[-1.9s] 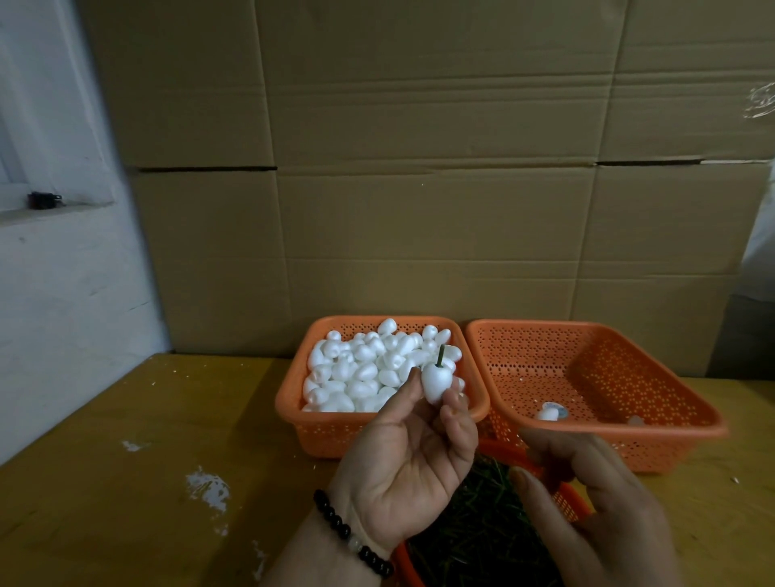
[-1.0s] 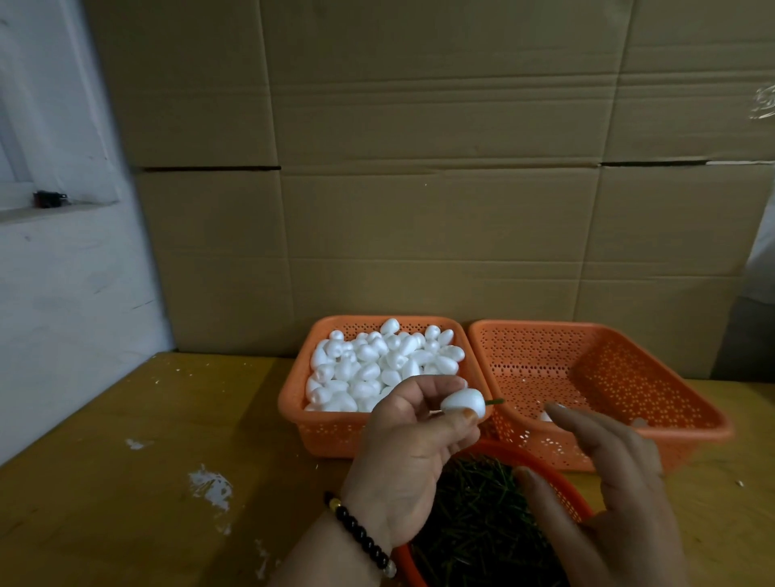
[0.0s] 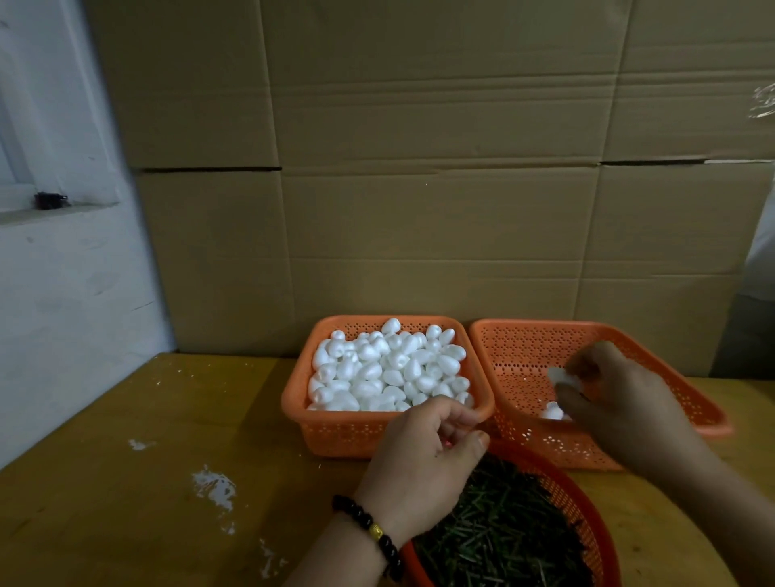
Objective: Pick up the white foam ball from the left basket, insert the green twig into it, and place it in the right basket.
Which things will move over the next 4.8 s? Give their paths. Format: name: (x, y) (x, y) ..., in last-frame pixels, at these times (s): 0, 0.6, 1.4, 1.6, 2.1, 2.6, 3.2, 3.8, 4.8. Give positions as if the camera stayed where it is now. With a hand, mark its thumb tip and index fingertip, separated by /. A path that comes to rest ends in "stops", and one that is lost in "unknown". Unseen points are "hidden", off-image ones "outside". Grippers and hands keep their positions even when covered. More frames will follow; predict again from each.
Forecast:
white foam ball with green stem: (562, 379) (527, 408) stops
white foam ball: hidden hidden hidden hidden (452, 372) (467, 403) (464, 391) (471, 404) (485, 417)
left hand: (490, 431)/(488, 420) (455, 417)/(464, 410) (464, 407)/(454, 359) (455, 399)/(440, 377) (457, 386)/(461, 368) (471, 412)/(490, 386) (464, 399)/(491, 393) (484, 414)/(485, 385) (497, 427)/(497, 385)
right hand: (552, 382)/(566, 370) (558, 363)/(560, 348) (466, 559)/(463, 499) (467, 552)/(461, 500) (466, 551)/(459, 500) (470, 545)/(457, 501) (469, 547)/(457, 503) outside/(469, 543) (469, 534)/(457, 503)

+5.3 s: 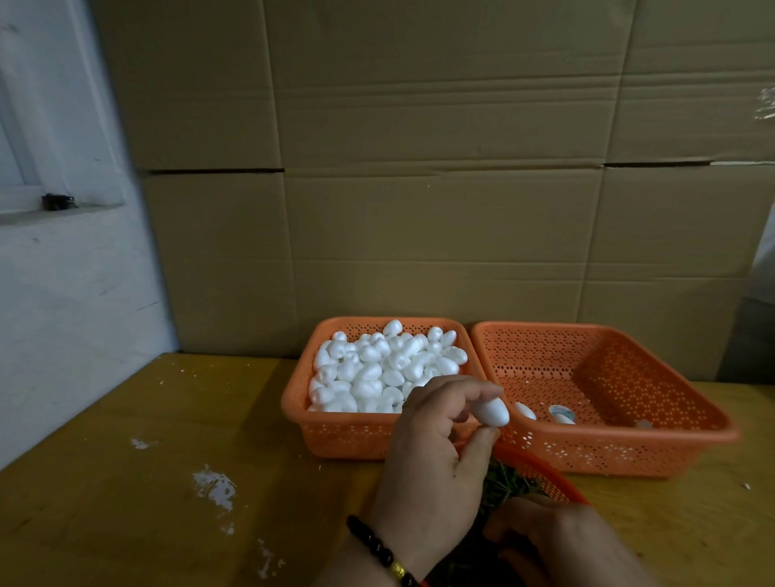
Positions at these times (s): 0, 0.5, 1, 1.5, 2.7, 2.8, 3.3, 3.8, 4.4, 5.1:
white foam ball: (490, 411) (474, 389) (460, 394) (473, 409) (517, 433) (516, 433) (514, 431) (482, 417) (481, 410) (486, 405)
green twig: hidden hidden (493, 482) (522, 446) (537, 445) (537, 445) (534, 439) (492, 405) (489, 386) (476, 376)
left hand: (494, 425)/(507, 390) (473, 391)/(486, 360) (461, 387)/(477, 387) (478, 400)/(499, 411) (533, 438)/(541, 438) (537, 441)/(542, 441) (538, 443)/(542, 441) (476, 394)/(512, 424) (496, 417)/(516, 407) (494, 419)/(523, 406)
right hand: (481, 528)/(463, 505) (475, 529)/(469, 512) (509, 536)/(510, 514) (529, 469)/(533, 450) (542, 469)/(538, 450) (542, 468)/(539, 451) (530, 476)/(543, 409) (527, 484)/(540, 419) (531, 478)/(539, 415) (523, 483)/(534, 418)

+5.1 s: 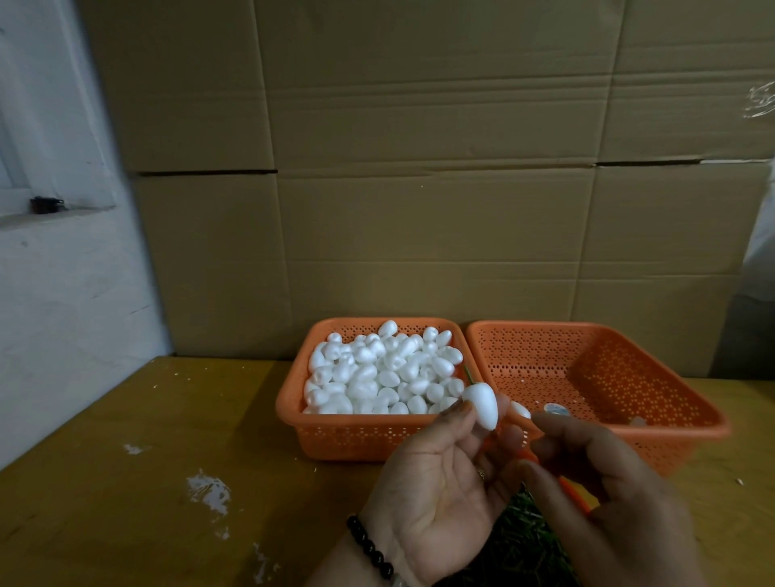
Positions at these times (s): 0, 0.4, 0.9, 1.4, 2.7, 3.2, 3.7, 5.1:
white foam ball: (481, 405) (521, 426) (549, 432) (553, 377) hidden hidden hidden hidden
green twig: (470, 376) (504, 395) (523, 414) (533, 372) hidden hidden hidden hidden
left hand: (489, 419)/(517, 405) (530, 449)/(535, 422) (547, 467)/(534, 439) (461, 420)/(459, 392) (371, 377)/(381, 367) (394, 405)/(400, 403) (393, 409)/(386, 402) (396, 373)/(418, 367)
right hand: (518, 483)/(528, 418) (519, 480)/(534, 423) (535, 442)/(549, 422) (544, 372)/(559, 393) (473, 566)/(452, 499) (466, 553)/(452, 497) (299, 584)/(291, 551) (476, 583)/(482, 540)

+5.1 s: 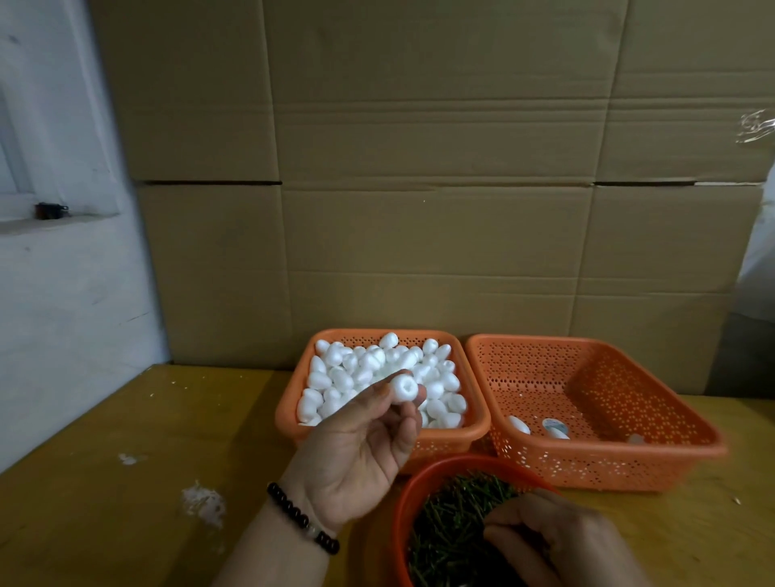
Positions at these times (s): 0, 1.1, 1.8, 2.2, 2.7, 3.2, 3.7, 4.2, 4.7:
white foam ball: (403, 389) (432, 402) (441, 406) (446, 414) (444, 413) (458, 431) (475, 446) (485, 453) (491, 458)
green twig: hidden hidden hidden hidden hidden (504, 480) (519, 466) stops
left hand: (398, 387)/(420, 381) (443, 419)/(441, 386) (441, 413)/(464, 381) (455, 422)/(466, 397) (438, 403)/(460, 391) (460, 426)/(461, 414) (484, 455)/(480, 427) (496, 468)/(489, 437) (498, 472)/(491, 439)
right hand: outside/(482, 558) (483, 546)/(495, 538) (507, 533)/(496, 509) (510, 534)/(502, 507) (507, 542)/(502, 486) (516, 497)/(521, 490) (526, 496)/(525, 470) (524, 486)/(528, 467) (524, 481)/(527, 472)

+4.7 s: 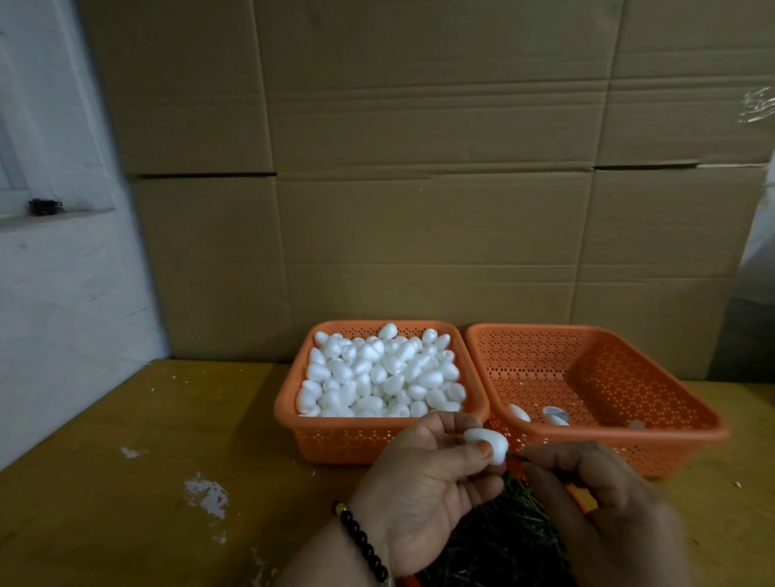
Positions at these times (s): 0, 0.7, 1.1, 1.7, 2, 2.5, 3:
white foam ball: (489, 445) (494, 450) (495, 448) (476, 419) (467, 417) (476, 434) (508, 445)
green twig: (517, 456) (519, 458) (522, 457) (494, 408) (484, 401) (475, 411) (495, 419)
left hand: (496, 458)/(489, 427) (502, 461)/(496, 432) (504, 461)/(495, 428) (486, 424)/(496, 411) (476, 414)/(489, 409) (484, 446)/(495, 407) (501, 446)/(526, 425)
right hand: (522, 467)/(525, 458) (522, 475)/(523, 463) (513, 485)/(518, 452) (508, 499)/(519, 453) (505, 498)/(517, 458) (508, 492)/(516, 462) (511, 479)/(518, 449)

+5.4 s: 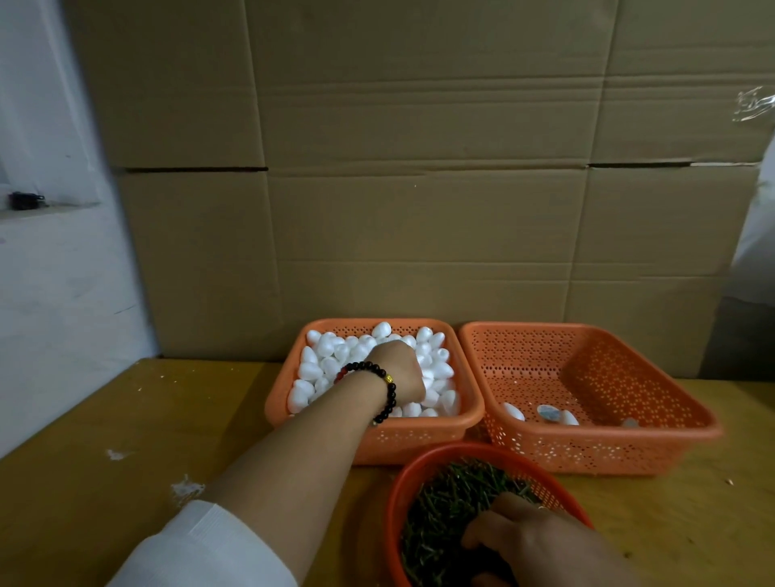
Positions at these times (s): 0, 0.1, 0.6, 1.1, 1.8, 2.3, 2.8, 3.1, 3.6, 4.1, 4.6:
white foam ball: hidden hidden (411, 381) (433, 390) (430, 392) (450, 402) (464, 408) (444, 389) (427, 381) (441, 396) (447, 408)
green twig: hidden hidden hidden hidden hidden hidden hidden hidden hidden (476, 486) (493, 459)
left hand: (422, 389)/(413, 378) (418, 379)/(413, 372) (417, 397)/(416, 375) (432, 404)/(445, 378) (449, 421)/(445, 383) (480, 425)/(457, 382) (477, 420)/(472, 388) (459, 402)/(451, 360) (423, 379)/(440, 374) (435, 390)/(460, 387) (449, 398)/(487, 404)
right hand: (448, 554)/(434, 496) (447, 549)/(433, 495) (448, 553)/(437, 505) (450, 552)/(437, 510) (443, 551)/(436, 500) (444, 549)/(437, 504) (441, 546)/(435, 504) (444, 543)/(448, 510) (454, 555)/(464, 549) (479, 508)/(483, 511) (503, 478)/(509, 471)

